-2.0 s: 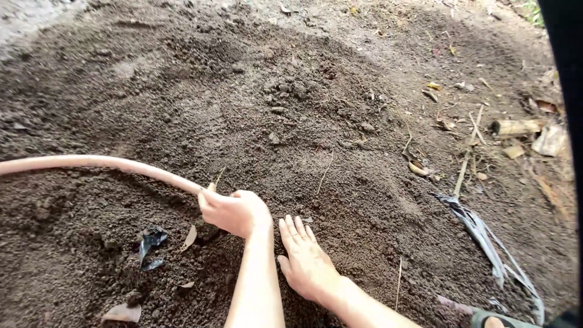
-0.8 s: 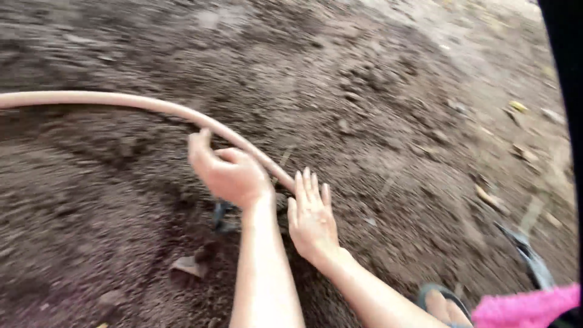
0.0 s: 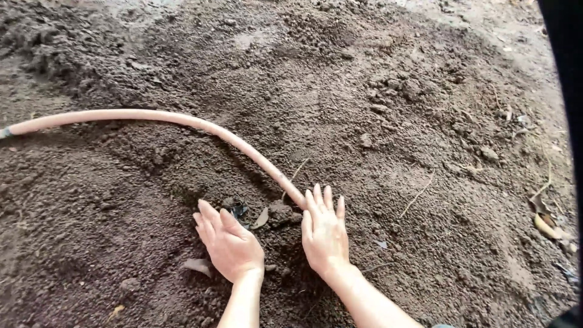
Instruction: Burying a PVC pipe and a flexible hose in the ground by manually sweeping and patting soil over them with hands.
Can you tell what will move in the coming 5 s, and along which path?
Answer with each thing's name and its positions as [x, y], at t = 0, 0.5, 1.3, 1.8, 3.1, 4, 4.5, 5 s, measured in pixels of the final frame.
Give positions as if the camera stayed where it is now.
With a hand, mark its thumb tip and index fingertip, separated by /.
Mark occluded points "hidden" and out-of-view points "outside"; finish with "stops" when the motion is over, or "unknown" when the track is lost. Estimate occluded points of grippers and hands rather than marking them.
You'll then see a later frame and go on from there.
pink flexible hose: [164, 116] [175, 116] [106, 106] stops
left hand: [222, 212]/[199, 203] [240, 210]/[219, 197] [285, 173]/[260, 163] [290, 170]/[262, 158] [327, 198]/[306, 173] [274, 208]/[274, 189] [252, 196]/[249, 185] [290, 167]/[287, 164]
right hand: [302, 212]/[306, 190] [303, 217]/[306, 193] [323, 215]/[326, 191] [326, 215]/[330, 188] [342, 216]/[353, 197] [301, 213]/[314, 180] [291, 190]/[315, 169] [320, 178]/[316, 156]

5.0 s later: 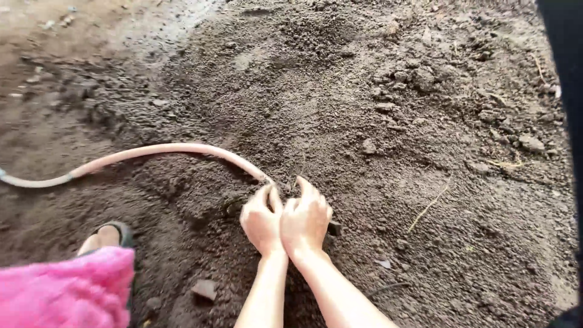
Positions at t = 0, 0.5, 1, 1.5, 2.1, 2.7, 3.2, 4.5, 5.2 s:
pink flexible hose: [137, 152] [137, 152] [137, 152] [137, 152] [137, 152] [98, 137] [86, 114] [96, 71] [115, 79]
left hand: [274, 191]/[272, 187] [188, 143]/[173, 128] [202, 130]/[197, 111] [194, 141]/[176, 126] [176, 132]/[162, 122] [95, 155]/[87, 164] [86, 115]/[71, 121] [122, 82]/[124, 84] [147, 86]/[147, 93]
right hand: [297, 203]/[295, 179] [225, 195]/[218, 167] [204, 171]/[217, 139] [233, 171]/[245, 154] [237, 165]/[246, 169] [228, 159]/[230, 167] [230, 159]/[233, 161] [223, 150]/[227, 150] [220, 150]/[226, 149]

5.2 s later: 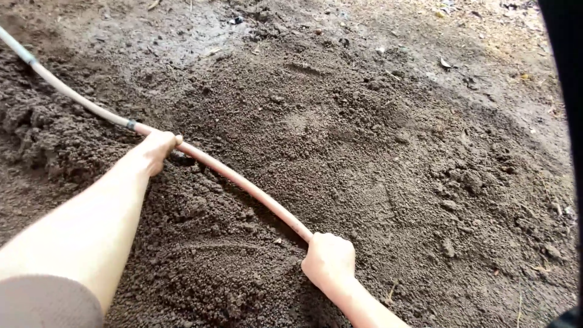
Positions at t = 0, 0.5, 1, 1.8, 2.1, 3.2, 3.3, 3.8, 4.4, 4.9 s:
pink flexible hose: [150, 131] [155, 139] [158, 141] [173, 140] [191, 145] [165, 133] stops
left hand: [179, 138]/[170, 144] [154, 172]/[140, 160] [205, 277]/[168, 266] [242, 264]/[208, 258] [288, 246]/[259, 235] [283, 231]/[259, 211] [286, 232]/[262, 209] [326, 276]/[301, 241] [373, 256]/[351, 230] [298, 222]/[284, 201]
right hand: [314, 254]/[316, 250] [318, 259]/[319, 253] [320, 259]/[323, 259] [343, 248]/[361, 223] [344, 250]/[363, 223] [338, 237]/[355, 217] [337, 235]/[356, 216] [398, 225]/[405, 224] [403, 242]/[405, 239] [320, 241]/[334, 214]

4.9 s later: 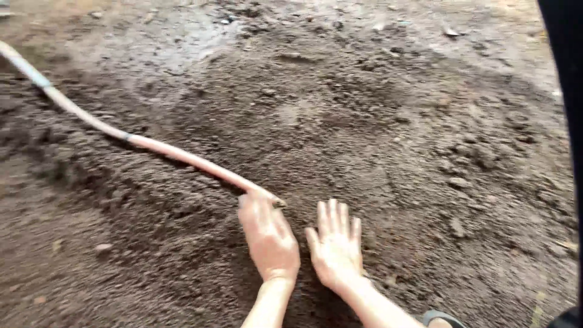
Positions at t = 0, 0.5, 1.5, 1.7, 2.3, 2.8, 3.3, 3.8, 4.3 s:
left hand: [274, 212]/[260, 192] [150, 226]/[127, 227] [263, 183]/[233, 171] [277, 191]/[251, 170] [285, 206]/[266, 180] [266, 211]/[240, 189] [202, 187]/[178, 180] [144, 198]/[110, 209] [123, 173]/[91, 189]
right hand: [309, 231]/[323, 203] [292, 227]/[311, 199] [278, 232]/[295, 198] [280, 235]/[295, 197] [280, 236]/[296, 197] [271, 222]/[288, 198] [231, 197]/[247, 172] [232, 202]/[238, 168] [216, 172]/[235, 154]

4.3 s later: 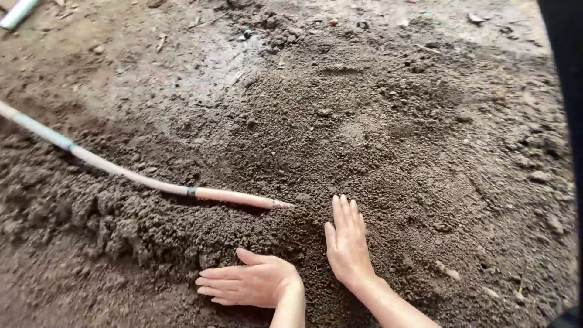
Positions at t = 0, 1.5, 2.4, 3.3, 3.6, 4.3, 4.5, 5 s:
left hand: [238, 252]/[201, 277] [189, 201]/[158, 212] [215, 205]/[183, 206] [253, 178]/[231, 165] [256, 175]/[233, 159] [112, 220]/[88, 231] [121, 211]/[101, 219] [146, 187]/[120, 197]
right hand: [327, 224]/[336, 197] [308, 214]/[335, 206] [308, 175]/[315, 171] [271, 177]/[269, 160] [273, 177]/[272, 158] [236, 178]/[242, 152] stops

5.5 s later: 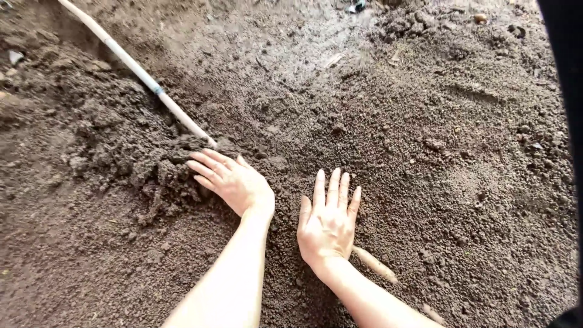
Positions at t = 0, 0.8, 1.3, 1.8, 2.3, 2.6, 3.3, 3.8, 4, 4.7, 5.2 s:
left hand: [238, 157]/[205, 150] [285, 176]/[254, 160] [316, 213]/[292, 183] [316, 207]/[291, 178] [281, 210]/[251, 184] [273, 215]/[241, 194] [253, 226]/[228, 211] [226, 243]/[204, 230] [246, 228]/[220, 214] [266, 138]/[261, 106] [240, 135]/[225, 115]
right hand: [302, 197]/[320, 172] [308, 207]/[325, 178] [320, 235]/[329, 201] [321, 228]/[332, 194] [312, 225]/[320, 191] [303, 223]/[310, 190] [292, 209]/[301, 183] [291, 206]/[302, 175] [301, 190]/[306, 158] [277, 138]/[270, 127] [222, 117]/[227, 120]

